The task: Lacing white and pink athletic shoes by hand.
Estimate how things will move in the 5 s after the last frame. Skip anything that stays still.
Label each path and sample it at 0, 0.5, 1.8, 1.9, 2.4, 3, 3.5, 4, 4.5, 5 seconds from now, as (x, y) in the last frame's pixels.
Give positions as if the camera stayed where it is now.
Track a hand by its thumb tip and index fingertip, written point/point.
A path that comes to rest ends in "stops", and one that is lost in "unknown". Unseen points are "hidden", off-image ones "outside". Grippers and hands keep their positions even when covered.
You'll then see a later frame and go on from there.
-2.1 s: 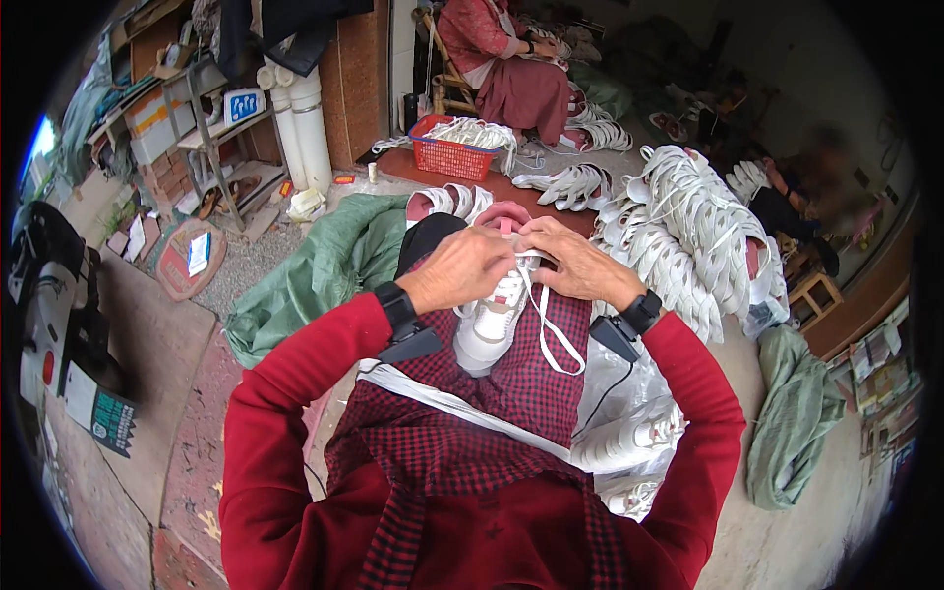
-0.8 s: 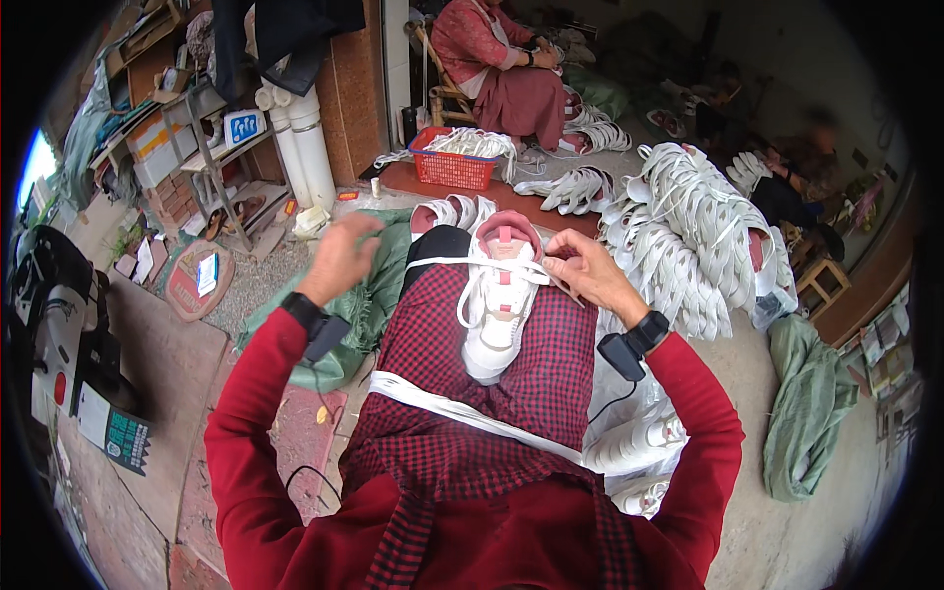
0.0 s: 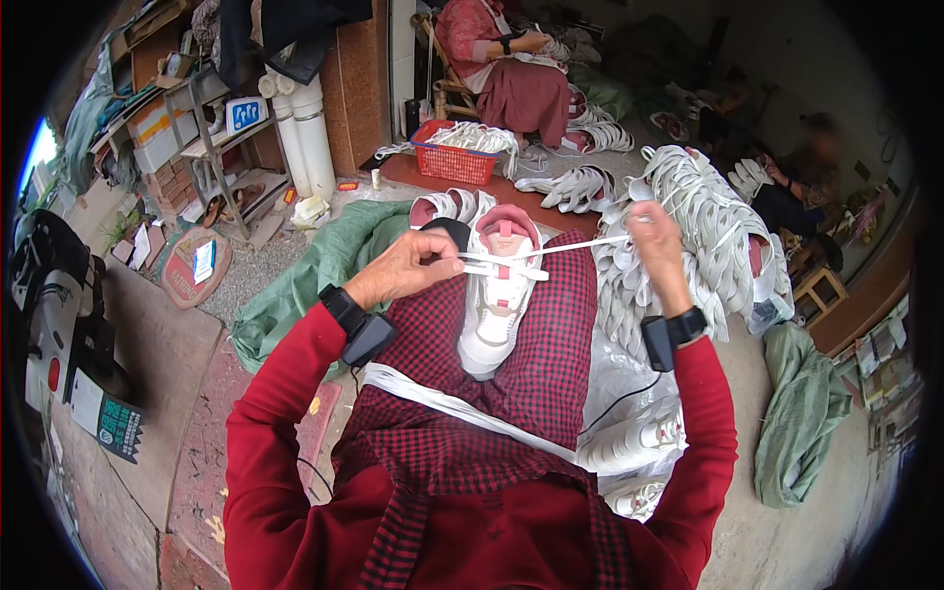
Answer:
flat white shoelace: (509, 263) (505, 264) (502, 261) (507, 261) (519, 278) (518, 282) (488, 247) (482, 263) stops
left hand: (458, 274)/(449, 271) (444, 264)/(460, 242) (338, 221)/(334, 216) (328, 213)/(328, 206) (497, 241)/(509, 243) (507, 257)/(513, 258) (431, 196)/(434, 190) (445, 247)/(449, 242) (474, 251)/(475, 246) (477, 244)/(475, 241)
right hand: (627, 221)/(629, 217) (582, 275)/(584, 247) (674, 277)/(666, 267) (698, 276)/(690, 266) (539, 266)/(543, 264) (533, 259)/(536, 252) (537, 240)/(521, 240) (565, 251)/(538, 231) (507, 240)/(498, 221) (501, 251)/(498, 231)

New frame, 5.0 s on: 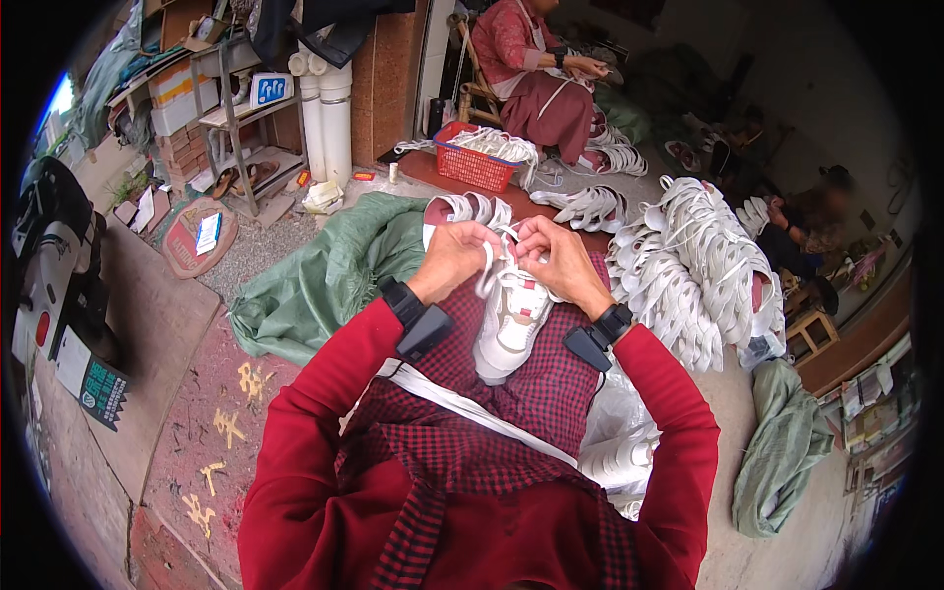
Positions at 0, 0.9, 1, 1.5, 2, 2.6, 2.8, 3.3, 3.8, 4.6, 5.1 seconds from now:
white and pink shoe upper: (513, 310) (517, 307) (520, 303) (522, 301) (558, 274) (602, 274) (613, 280) (589, 273) (636, 201) hidden hidden
white and pink shoe upper: hidden hidden hidden hidden (499, 313) (502, 306) (509, 242) (417, 197) (463, 109) (453, 263) (488, 265)
flat white shoelace: (501, 268) (505, 262) (525, 267) (527, 267) (575, 256) (638, 261) (659, 263) (633, 248) (671, 207) hidden hidden
left hand: (501, 250)/(499, 247) (478, 231)/(484, 232) (470, 227)/(481, 231) (455, 263)/(475, 238) (455, 248)/(461, 245) (503, 239)/(504, 237) (469, 195)/(491, 180) (388, 160)/(434, 170) (447, 88)/(493, 92) (418, 206)/(441, 200) (450, 196)/(464, 187)
right hand: (524, 260)/(523, 240) (526, 250)/(531, 243) (567, 241)/(575, 241) (559, 254)/(561, 238) (583, 233)/(569, 222) (617, 235)/(599, 224) (632, 263)/(615, 248) (599, 243)/(588, 237) (625, 206)/(627, 194) (493, 284)/(495, 281) (502, 289)/(510, 278)

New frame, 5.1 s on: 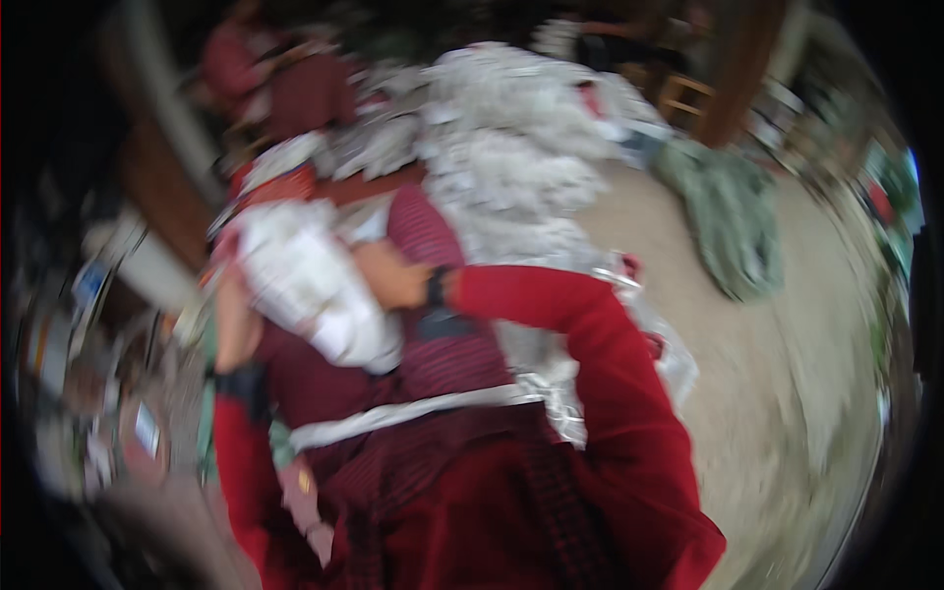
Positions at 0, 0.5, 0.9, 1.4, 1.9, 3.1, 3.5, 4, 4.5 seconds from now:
white and pink shoe upper: (310, 283) (349, 292) (350, 296) (355, 290) (344, 288) stops
flat white shoelace: hidden hidden hidden hidden hidden hidden (381, 411) (364, 371) (392, 384)
left hand: (241, 257)/(249, 237) (298, 236)/(299, 243) (303, 249)/(299, 264) (317, 234)/(301, 232) (348, 410)/(341, 407) (366, 409)/(366, 403) (356, 411)/(356, 404) (369, 400)/(365, 395) (341, 402)/(350, 408)
right hand: (342, 289)/(344, 273) (385, 240)/(372, 220) (356, 267)/(339, 223) (357, 259)/(348, 215) (378, 313)/(375, 307) (388, 397)/(384, 401) (389, 400)/(397, 401) (372, 359)/(380, 368) (407, 349)/(420, 355)

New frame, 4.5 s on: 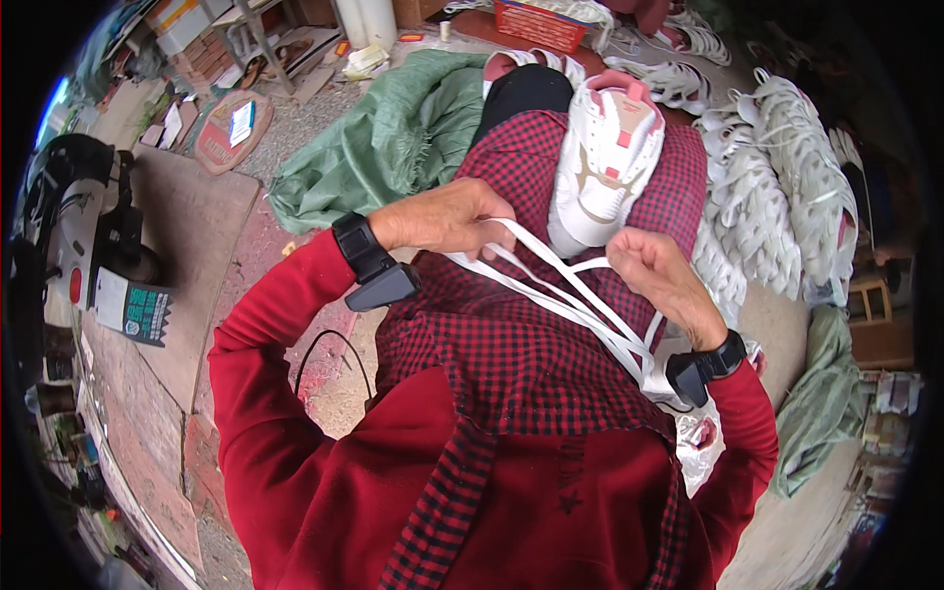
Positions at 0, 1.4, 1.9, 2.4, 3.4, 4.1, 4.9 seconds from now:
white and pink shoe upper: (606, 162) (606, 162) (606, 162) (606, 162) (604, 151) stops
flat white shoelace: (568, 270) (673, 139) (645, 192) (682, 267) (633, 197) stops
left hand: (504, 240)/(504, 252) (557, 72)/(517, 117) (488, 129)/(475, 165) (579, 221)/(571, 218) (580, 188)/(598, 168) stops
right hand: (611, 257)/(615, 271) (789, 214)/(780, 233) (811, 268)/(814, 274) (592, 212)/(583, 193) (616, 190)/(619, 187) stops

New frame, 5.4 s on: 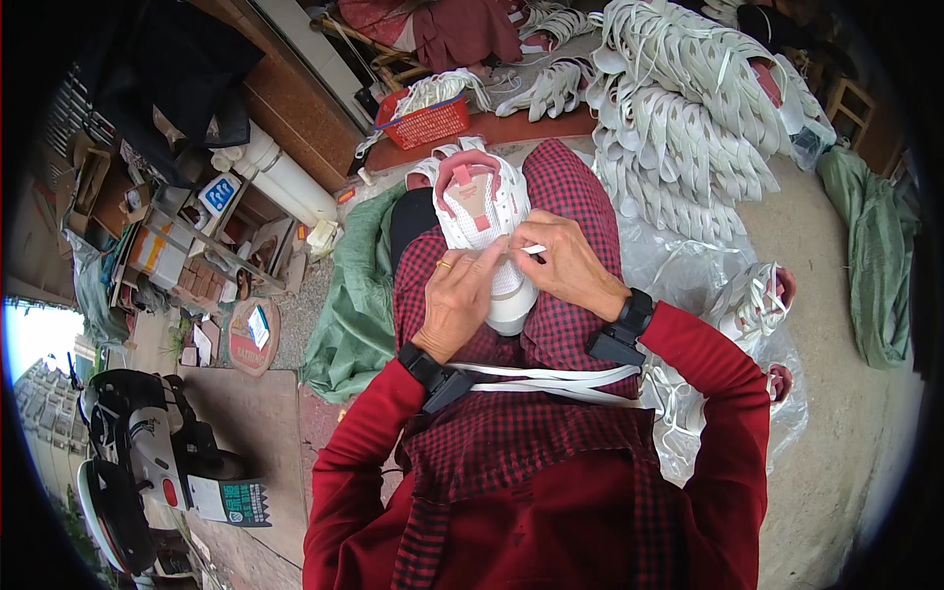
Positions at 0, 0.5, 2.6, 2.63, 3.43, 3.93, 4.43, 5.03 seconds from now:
flat white shoelace: (531, 249) (518, 249) (491, 243) (491, 245) (505, 247) (513, 253) (366, 307) (529, 247)
left hand: (488, 270)/(499, 238) (484, 272)/(487, 237) (462, 266)/(461, 256) (463, 267)/(462, 257) (475, 265)/(474, 262) (474, 270)/(476, 265) (175, 394)/(177, 394) (485, 275)/(480, 254)

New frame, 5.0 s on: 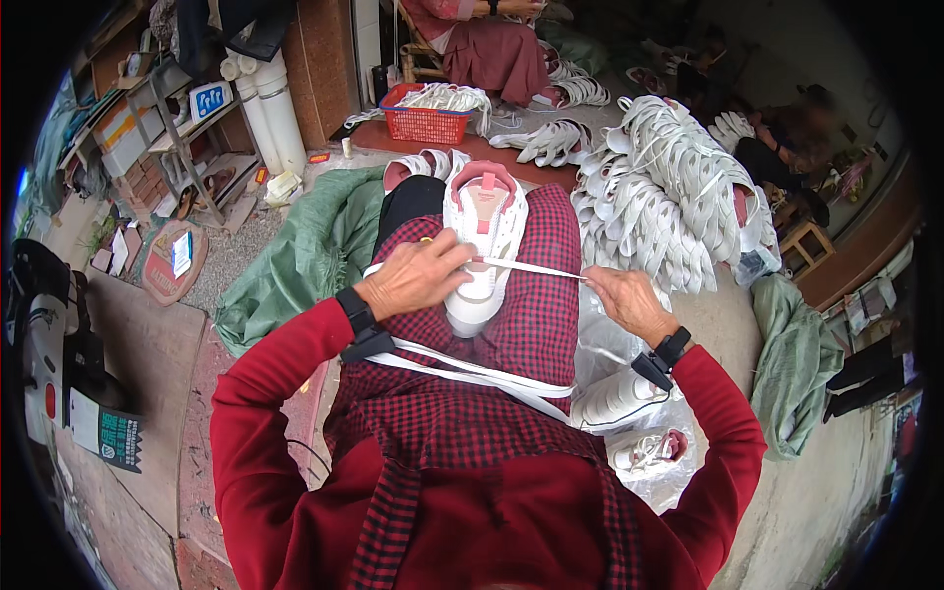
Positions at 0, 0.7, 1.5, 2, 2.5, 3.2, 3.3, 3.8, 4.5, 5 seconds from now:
flat white shoelace: (509, 264) (480, 262) (479, 262) (477, 262) (476, 260) (479, 262) (478, 263) (464, 274) (442, 281) (446, 281)
left hand: (465, 274)/(468, 254) (104, 279)/(104, 257) (169, 222)/(170, 200) (454, 259)/(457, 253) (444, 255)/(446, 246) (454, 261)/(451, 255) (458, 260)/(456, 255) (458, 269)/(470, 241) (441, 260)/(458, 238) (445, 259)/(448, 248)
right hand: (593, 282)/(591, 275) (754, 305)/(751, 294) (683, 261)/(682, 245) (505, 255)/(511, 255) (500, 261)/(509, 260) (519, 239)/(503, 227) (504, 233)/(483, 215) (484, 246)/(445, 198) (467, 247)/(433, 201) (470, 251)/(440, 200)

